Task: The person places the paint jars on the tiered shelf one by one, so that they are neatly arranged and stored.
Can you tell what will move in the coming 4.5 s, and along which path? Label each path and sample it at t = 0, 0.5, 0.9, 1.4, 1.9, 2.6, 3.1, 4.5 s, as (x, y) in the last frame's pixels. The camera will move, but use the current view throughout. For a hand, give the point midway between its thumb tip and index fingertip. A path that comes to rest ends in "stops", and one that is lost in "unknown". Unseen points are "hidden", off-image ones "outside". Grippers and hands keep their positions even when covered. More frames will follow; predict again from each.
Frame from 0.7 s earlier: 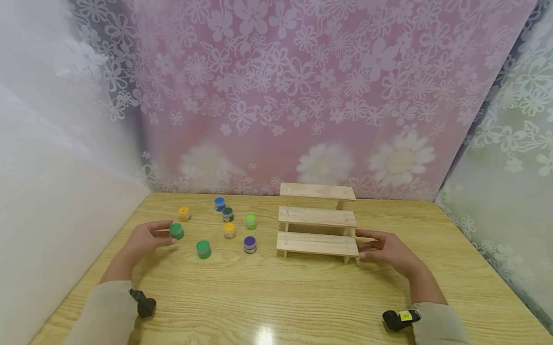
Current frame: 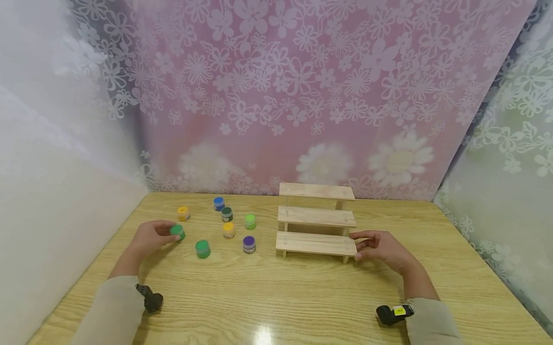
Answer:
green paint jar: (177, 233) (179, 230) (183, 228) (192, 226) (205, 222) (224, 219) (238, 221) (292, 211)
left hand: (186, 230) (187, 227) (191, 226) (199, 223) (212, 218) (230, 216) (247, 218) (299, 209)

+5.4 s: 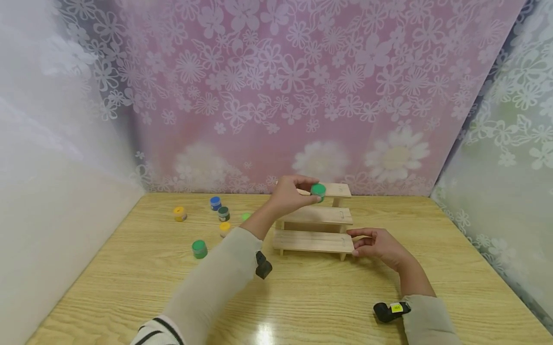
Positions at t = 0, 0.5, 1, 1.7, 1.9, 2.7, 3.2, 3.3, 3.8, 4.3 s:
green paint jar: (318, 193) (330, 185) (335, 183) stops
left hand: (326, 190) (337, 182) (342, 181) (343, 182) (342, 181) (327, 186) (316, 187) (313, 189) (301, 196) (294, 210)

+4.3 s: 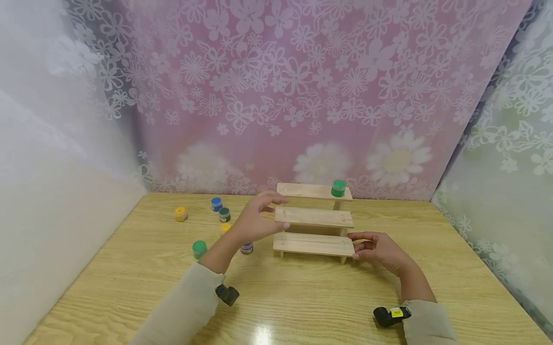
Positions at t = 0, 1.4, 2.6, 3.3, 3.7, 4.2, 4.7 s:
green paint jar: (200, 249) (200, 249) (200, 249) (201, 251) (202, 251) (207, 250) (217, 242)
left hand: (295, 212) (241, 226) (214, 239) (207, 247) (209, 247) (215, 245) (224, 240)

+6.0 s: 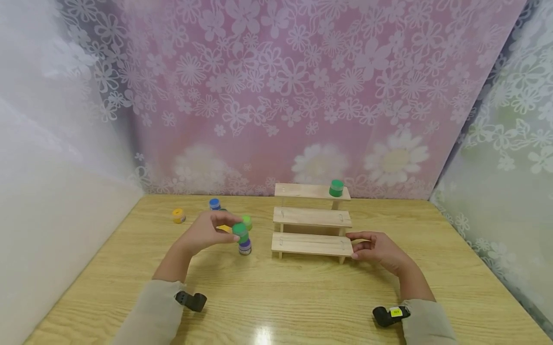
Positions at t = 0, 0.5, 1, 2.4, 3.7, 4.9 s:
green paint jar: (241, 233) (255, 225) (269, 219) (295, 201) (308, 189) (311, 186)
left hand: (247, 230) (261, 222) (276, 217) (303, 199) (315, 186) (316, 183)

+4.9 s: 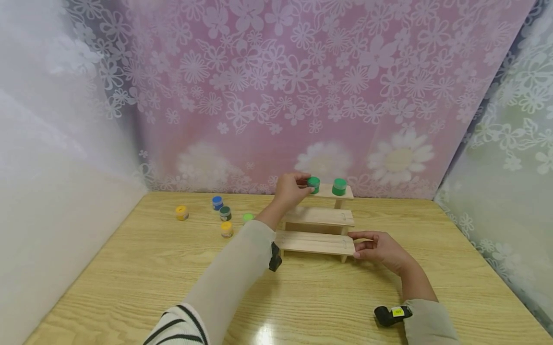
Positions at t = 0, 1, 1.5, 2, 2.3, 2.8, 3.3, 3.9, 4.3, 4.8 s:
left hand: (319, 182) (309, 185) (299, 187) (287, 191) (282, 195) (265, 200) (247, 209) (238, 218) (235, 222) (235, 226)

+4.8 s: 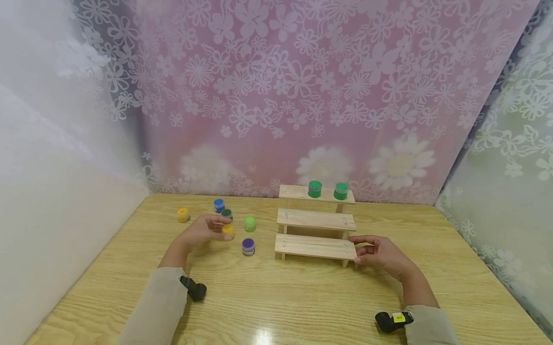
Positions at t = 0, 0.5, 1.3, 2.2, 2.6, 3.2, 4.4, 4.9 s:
yellow paint jar: (228, 232) (228, 232) (228, 228) (239, 216) (246, 212) (259, 201) (287, 189) (290, 187)
left hand: (237, 228) (237, 230) (238, 225) (249, 214) (256, 209) (270, 200) (297, 187) (299, 186)

